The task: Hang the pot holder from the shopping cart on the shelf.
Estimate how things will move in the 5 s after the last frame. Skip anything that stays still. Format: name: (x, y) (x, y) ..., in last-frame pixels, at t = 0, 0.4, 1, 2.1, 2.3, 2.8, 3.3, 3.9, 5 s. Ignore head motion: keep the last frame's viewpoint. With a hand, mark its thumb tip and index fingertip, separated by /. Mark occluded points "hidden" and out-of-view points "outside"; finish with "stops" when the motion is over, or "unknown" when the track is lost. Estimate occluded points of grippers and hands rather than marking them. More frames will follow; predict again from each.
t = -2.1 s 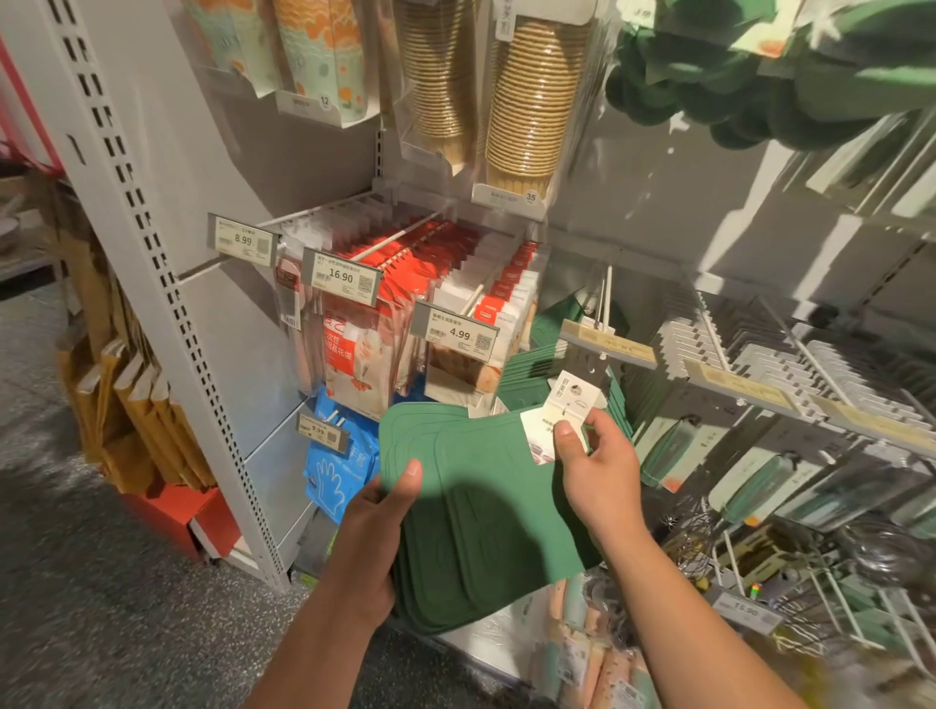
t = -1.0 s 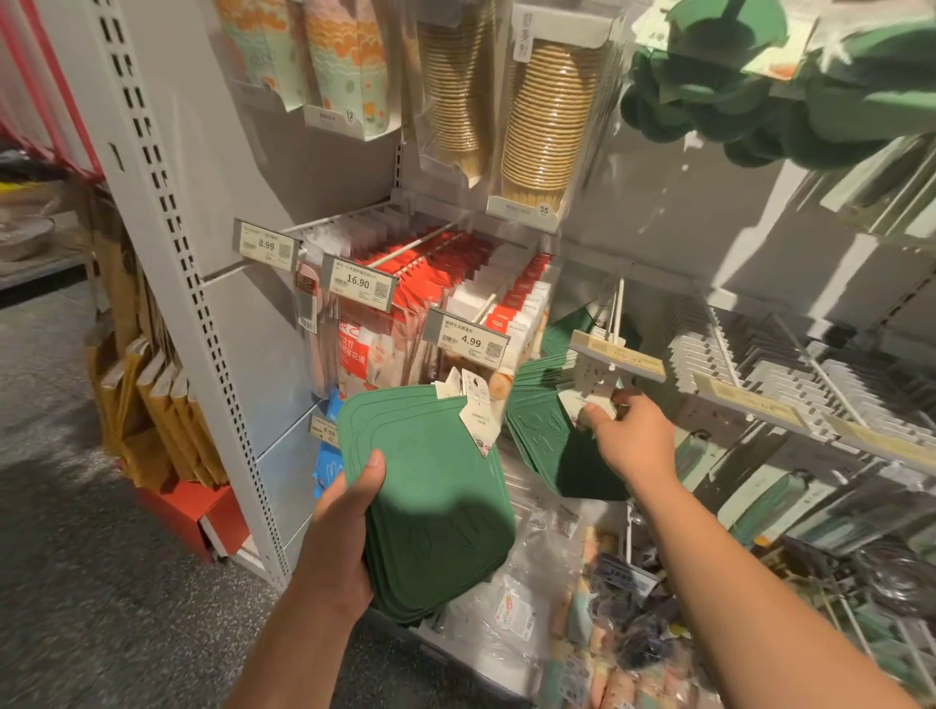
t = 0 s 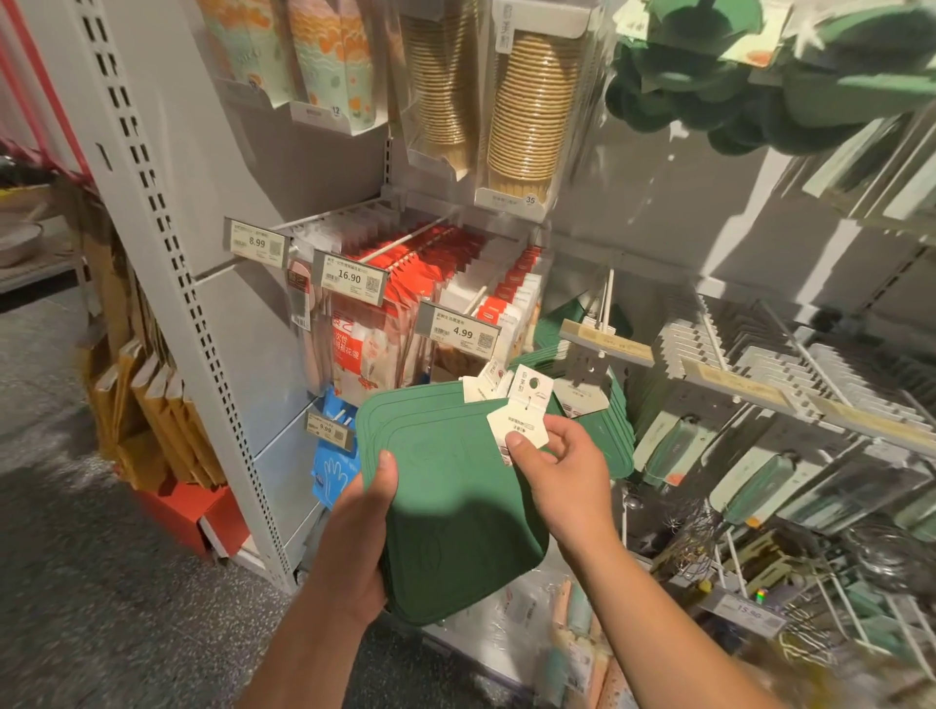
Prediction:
green square pot holder with white tag: (467, 512) (476, 506) (537, 492) (553, 438) (576, 426) (576, 426) (576, 426) (576, 426) hidden
green square pot holder with white tag: hidden hidden (419, 508) (427, 505) (438, 508) (441, 502) (468, 508) (464, 530) (546, 477)
stack of green pot holders with white tags: (453, 501) (441, 504) (415, 495) (424, 493) (433, 494) (433, 488) (452, 486) (448, 497) (405, 483)
left hand: (396, 449)/(423, 440) (391, 450)/(415, 445) (377, 450)/(397, 433) (378, 447)/(398, 434) (384, 448)/(403, 437) (372, 441)/(400, 434) (401, 443)/(433, 442) (389, 451)/(447, 448) (351, 441)/(390, 429)
right hand: (502, 435)/(527, 424) (529, 450)/(548, 440) (591, 406)/(595, 395) (589, 393)/(609, 389) (541, 416)/(535, 418) (503, 417)/(514, 418) (524, 426)/(516, 434) (524, 437)/(517, 427) (591, 390)/(593, 423)

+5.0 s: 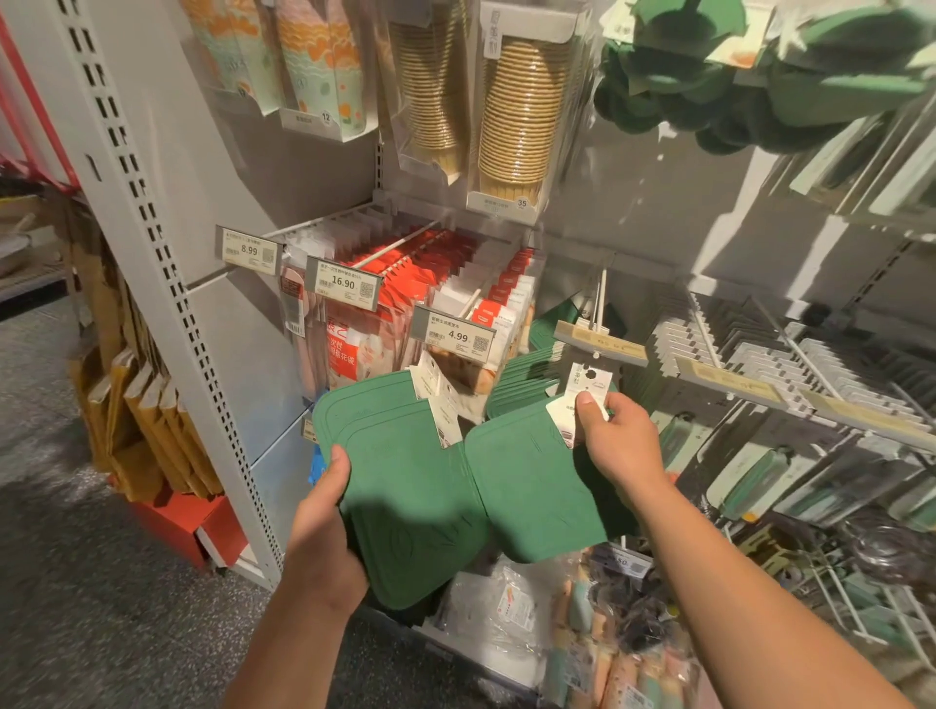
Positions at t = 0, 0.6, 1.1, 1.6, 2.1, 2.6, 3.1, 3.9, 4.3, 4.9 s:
green square pot holder with white tag: (544, 479) (556, 436) (579, 424) (579, 424) (579, 424) hidden hidden hidden hidden hidden
green square pot holder with white tag: (415, 507) (428, 509) (446, 520) (459, 513) (499, 503) (534, 477) (561, 440) (578, 416) (578, 416) hidden
stack of green pot holders with white tags: (404, 488) (415, 491) (431, 498) (432, 489) (453, 479) (418, 461) (431, 455) (454, 471) (479, 491) (525, 490)
left hand: (348, 448)/(387, 435) (348, 454)/(394, 441) (368, 460)/(410, 445) (388, 454)/(410, 440) (418, 445)/(444, 440) (384, 436)/(412, 424) (388, 431)/(410, 417) (407, 443)/(442, 427) (436, 466)/(467, 458) (466, 483)/(486, 469)
right hand: (587, 390)/(589, 423) (581, 383)/(584, 390) (549, 417)/(581, 394) (505, 427)/(519, 436) (548, 429)/(549, 435) (581, 397)/(596, 429) (579, 385)/(595, 423) (530, 423)/(548, 404) (532, 401)/(528, 431) (577, 403)/(587, 436)

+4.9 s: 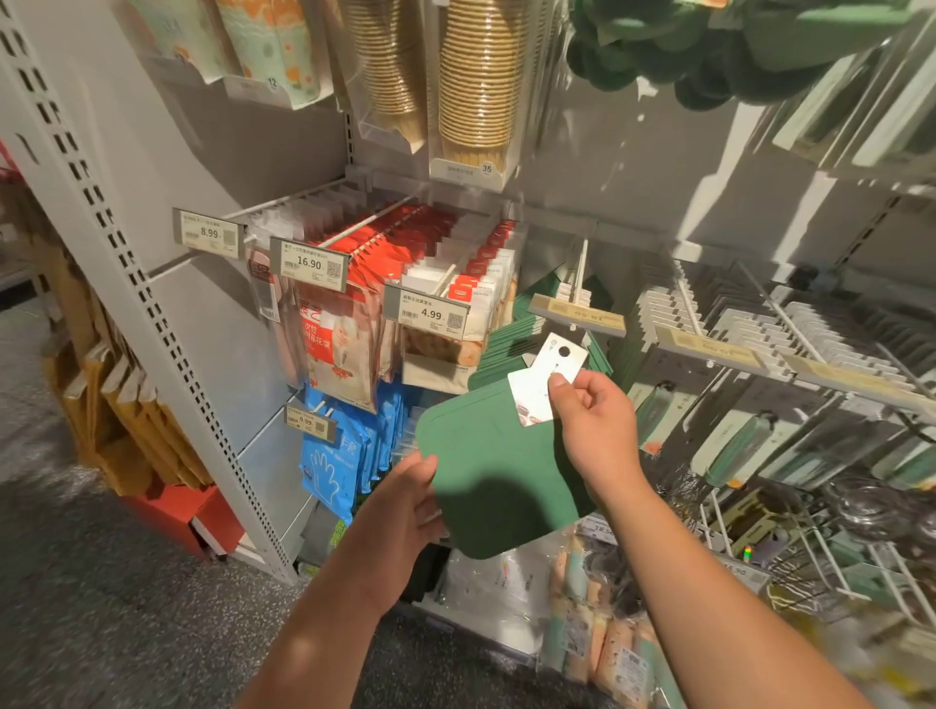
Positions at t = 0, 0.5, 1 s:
stack of green pot holders with white tags: (505, 468) (539, 429) (545, 409)
left hand: (443, 463)/(464, 448) (459, 486)/(462, 471) (510, 456)/(517, 460)
right hand: (555, 378)/(566, 410) (558, 359)/(574, 395) (570, 371)/(587, 401)

